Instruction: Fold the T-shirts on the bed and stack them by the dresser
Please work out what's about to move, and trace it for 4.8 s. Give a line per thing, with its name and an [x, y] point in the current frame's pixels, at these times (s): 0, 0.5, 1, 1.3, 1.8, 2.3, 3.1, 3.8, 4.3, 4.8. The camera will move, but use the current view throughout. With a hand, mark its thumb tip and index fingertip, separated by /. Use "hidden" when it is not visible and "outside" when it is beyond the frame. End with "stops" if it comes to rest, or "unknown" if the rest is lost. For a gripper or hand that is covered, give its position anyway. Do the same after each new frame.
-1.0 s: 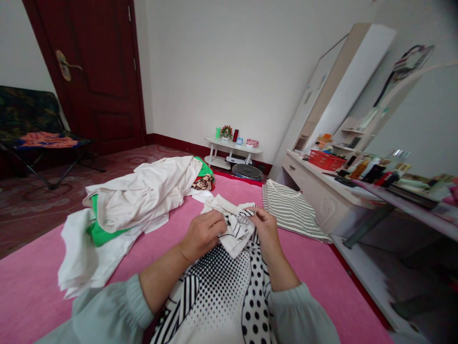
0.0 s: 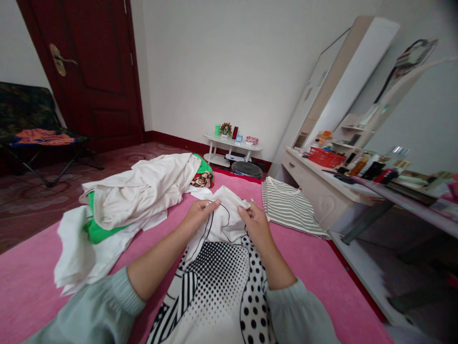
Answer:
right hand: [240, 208]/[236, 207] [257, 212]/[258, 206] [260, 210]/[263, 214] [244, 212]/[246, 212] [225, 226]/[227, 220] [235, 213]/[238, 209] [249, 206]/[251, 201] [257, 207]/[259, 211] [257, 218]/[257, 209] [252, 216]/[257, 210]

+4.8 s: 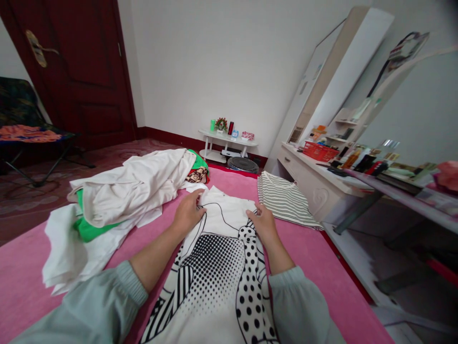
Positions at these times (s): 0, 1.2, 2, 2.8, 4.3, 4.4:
white T-shirt with black dot and smiley print: [217, 262] [218, 263] [220, 265] [219, 274] stops
left hand: [205, 209]/[204, 191] [213, 192]/[216, 187] [198, 237]/[203, 221] [162, 328]/[174, 305] [249, 274]/[256, 260] [238, 258]/[239, 235]
right hand: [248, 210]/[253, 204] [259, 206]/[259, 197] [251, 246]/[250, 228] outside [253, 219]/[246, 215] [245, 222]/[241, 215]

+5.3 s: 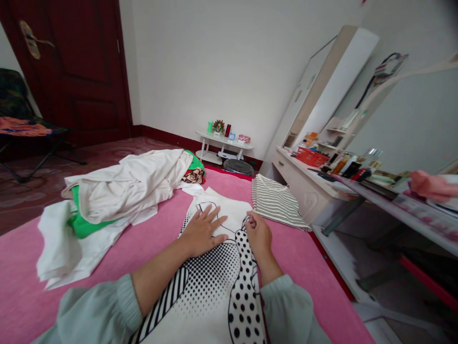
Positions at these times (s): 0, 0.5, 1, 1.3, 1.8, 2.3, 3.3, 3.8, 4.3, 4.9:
left hand: [228, 237]/[227, 218] [227, 237]/[228, 218] [221, 229]/[226, 212] [215, 223]/[227, 205] [220, 220]/[219, 220] [221, 214]/[223, 198] [212, 212]/[214, 203] [205, 195]/[202, 186] [203, 198]/[205, 190] [230, 220]/[225, 201]
right hand: [250, 223]/[247, 213] [243, 224]/[238, 212] [238, 225]/[229, 221] [233, 232]/[223, 230] [231, 229]/[227, 208] [249, 209]/[245, 206] [238, 221]/[235, 222] [225, 226]/[222, 225] [245, 218]/[249, 207] [246, 218]/[242, 207]

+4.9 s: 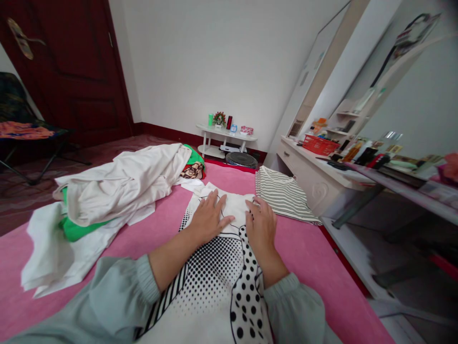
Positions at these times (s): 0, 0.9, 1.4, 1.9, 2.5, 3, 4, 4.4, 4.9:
white T-shirt with black dot and smiley print: [215, 262] [215, 263] [206, 261] [207, 261] [213, 249] [221, 275] [220, 260] stops
left hand: [232, 217]/[226, 196] [198, 256]/[193, 223] [176, 300]/[162, 297] [164, 300]/[173, 287] outside [242, 254]/[241, 230] [227, 229]/[231, 223] [210, 214]/[214, 204] [209, 213]/[220, 195]
right hand: [249, 213]/[244, 202] [244, 215]/[248, 204] [175, 216]/[197, 216] [209, 208]/[209, 205] [256, 209]/[255, 206] [259, 245]/[250, 238] [239, 217]/[238, 204] stops

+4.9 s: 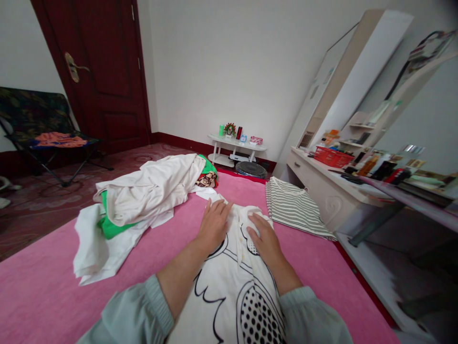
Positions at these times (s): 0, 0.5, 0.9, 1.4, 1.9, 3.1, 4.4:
white T-shirt with black dot and smiley print: [230, 270] [231, 267] [231, 268] [233, 268] [232, 269] [228, 271] [231, 293]
left hand: [223, 221]/[234, 205] [227, 228]/[238, 224] [228, 228]/[239, 213] [231, 228]/[247, 225] [230, 230]/[245, 229] [204, 202]/[208, 201] [215, 332]/[225, 267]
right hand: [250, 227]/[248, 216] [256, 218]/[256, 199] [259, 216]/[254, 213] [254, 218]/[252, 212] [250, 227]/[247, 211] [233, 240]/[226, 227] [242, 322]/[247, 269]

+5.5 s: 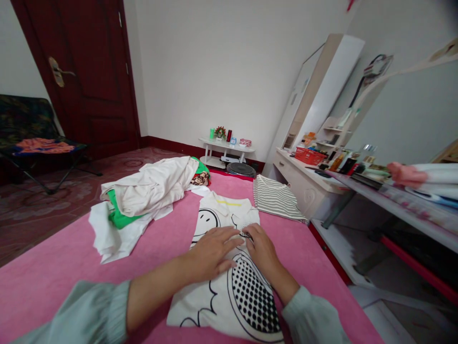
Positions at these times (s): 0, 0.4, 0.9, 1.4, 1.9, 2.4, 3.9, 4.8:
white T-shirt with black dot and smiley print: [228, 260] [226, 256] [227, 257] [227, 257] [241, 253] [242, 244] [274, 201] [276, 199]
left hand: [231, 263]/[241, 247] [229, 260]/[235, 252] [216, 248]/[222, 236] [191, 265]/[187, 265] [233, 261]/[234, 256] [259, 275]/[262, 274] [225, 226]/[231, 228] [224, 226]/[230, 227]
right hand: [251, 241]/[242, 235] [241, 235]/[238, 222] [266, 242]/[264, 234] [256, 248]/[260, 231] [246, 230]/[243, 233] [237, 224]/[235, 228] [290, 198]/[289, 194] [269, 202]/[275, 196]

